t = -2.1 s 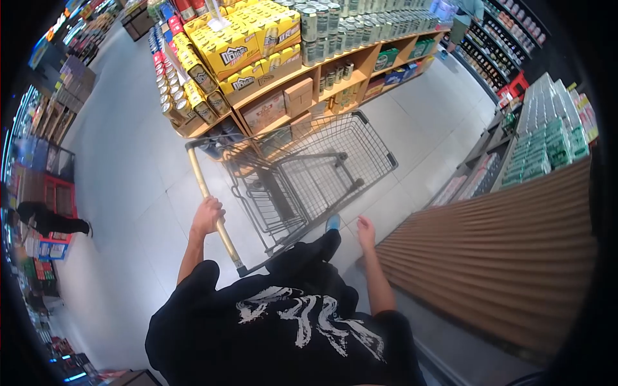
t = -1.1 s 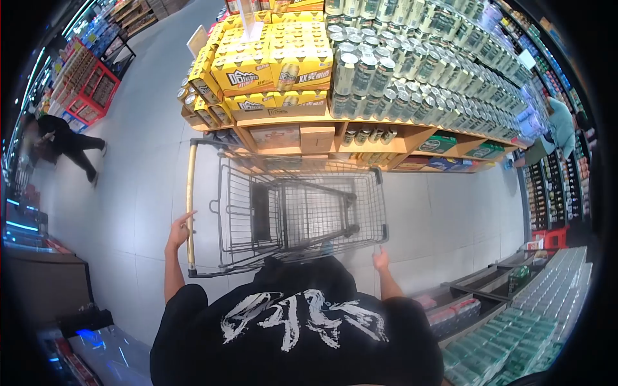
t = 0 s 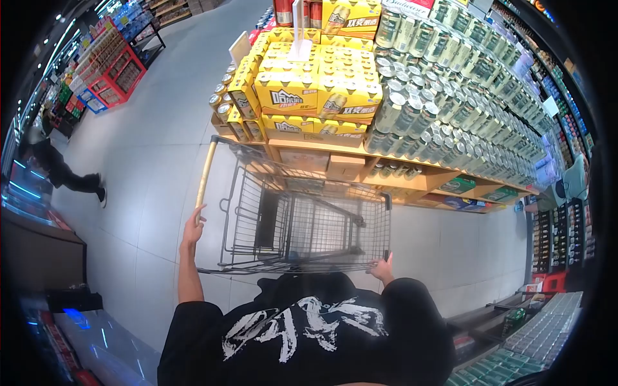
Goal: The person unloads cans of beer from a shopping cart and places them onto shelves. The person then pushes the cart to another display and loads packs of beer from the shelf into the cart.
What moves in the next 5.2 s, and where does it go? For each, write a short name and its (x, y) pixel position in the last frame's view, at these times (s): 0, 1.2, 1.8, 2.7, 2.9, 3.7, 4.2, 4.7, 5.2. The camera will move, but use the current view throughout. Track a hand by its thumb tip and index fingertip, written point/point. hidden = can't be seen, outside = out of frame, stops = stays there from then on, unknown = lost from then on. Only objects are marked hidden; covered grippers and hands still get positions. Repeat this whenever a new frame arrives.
wire shopping cart with yellow handle: (297, 222) (288, 213) (293, 211) (285, 214) (278, 207) (272, 195) (247, 189) stops
yellow pack of beer cans: (287, 96) (287, 96) (287, 96) (287, 96) (287, 96) (287, 96) (286, 95) (283, 118) (268, 190)
left hand: (199, 226)/(204, 204) (191, 209)/(194, 195) (194, 210)/(195, 192) (185, 217)/(176, 200) (181, 212)/(173, 194) (186, 194)/(176, 178) (267, 97)/(268, 70) (263, 126)/(269, 107) (252, 198)/(253, 176)
right hand: (365, 273)/(369, 261) (346, 257)/(337, 251) (352, 252)/(351, 246) (340, 248)/(344, 249) (336, 245)/(339, 248) (304, 93)/(307, 71) (309, 101)/(312, 81) (298, 123)/(290, 103) (281, 189)/(273, 177)

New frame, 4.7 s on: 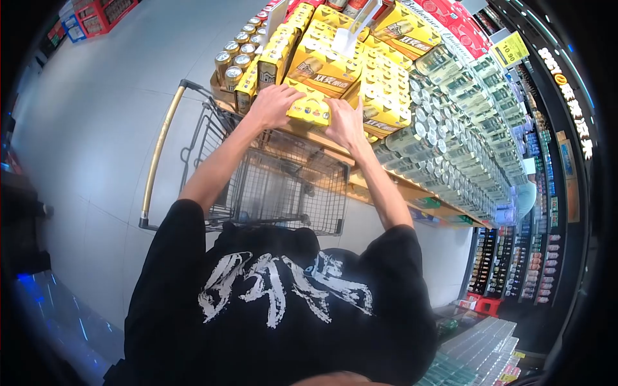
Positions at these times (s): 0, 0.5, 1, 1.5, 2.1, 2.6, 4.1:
yellow pack of beer cans: (307, 109) (268, 180) (264, 195) (267, 194) (273, 196) (273, 199) (263, 197)
left hand: (287, 113)/(303, 96) (253, 188)/(260, 165) (250, 202)/(257, 177) (257, 197)/(250, 170) (261, 199)/(255, 170) (266, 207)/(261, 173) (255, 197)/(252, 178)
right hand: (328, 124)/(328, 101) (288, 186)/(281, 170) (281, 205)/(277, 188) (283, 211)/(285, 194) (292, 211)/(293, 193) (296, 210)/(295, 191) (279, 207)/(278, 189)

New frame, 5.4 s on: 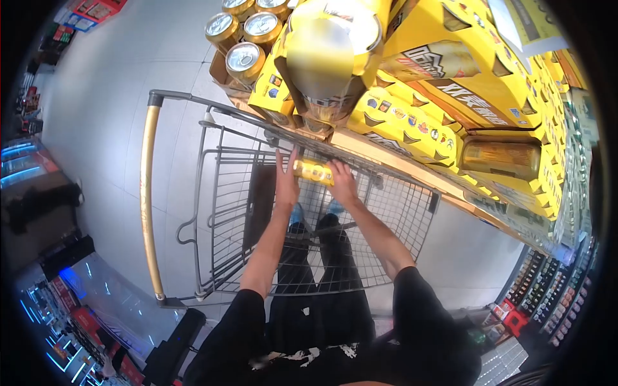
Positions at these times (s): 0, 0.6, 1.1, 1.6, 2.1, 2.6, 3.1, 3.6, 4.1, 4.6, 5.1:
yellow pack of beer cans: (502, 156) (502, 156) (502, 156) (506, 141) (497, 138) (475, 199) (393, 287) (348, 267) (314, 281) (333, 287) (339, 274)
left hand: (297, 181)/(294, 151) (295, 229)/(301, 205) (379, 288)/(406, 258) (515, 220)/(537, 140) (520, 213)/(536, 144) (482, 259)/(508, 234) (390, 347)/(393, 310) (349, 317)/(332, 290) (295, 299)/(326, 282) (314, 304)/(311, 285) (302, 268)/(319, 256)
right hand: (330, 184)/(329, 162) (343, 248)/(343, 228) (442, 250)/(453, 240) (539, 229)/(577, 212) (526, 219)/(562, 191) (509, 273)/(531, 256) (423, 347)/(485, 312) (400, 294)/(394, 270) (337, 353)/(373, 327) (357, 339)/(382, 318) (360, 321)/(383, 298)

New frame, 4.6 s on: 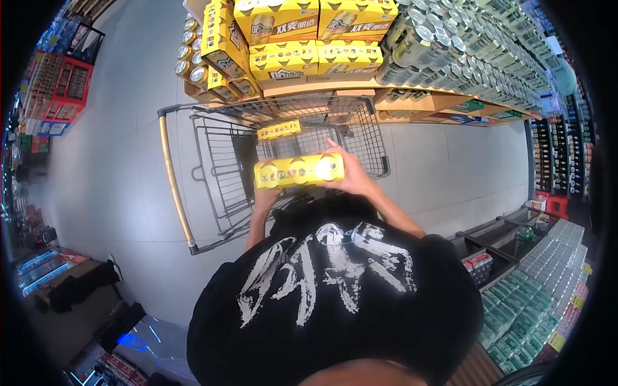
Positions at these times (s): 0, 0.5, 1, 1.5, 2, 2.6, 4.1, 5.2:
yellow pack of beer cans: (299, 171) (307, 167) (290, 179) (294, 181) (289, 150) (282, 143) (291, 143) (291, 143)
left hand: (286, 180)/(274, 161) (269, 161)/(284, 158) (260, 168)/(272, 171) (277, 181)/(282, 178) (275, 149)/(273, 148) (269, 144)/(260, 152) (290, 76)/(287, 47) (287, 80)/(290, 50)
right hand: (322, 185)/(323, 154) (328, 183)/(334, 158) (313, 184)/(308, 162) (304, 186)/(304, 166) (297, 153)/(300, 141) (293, 148)/(301, 131) (356, 19)/outside (349, 69)/(346, 45)

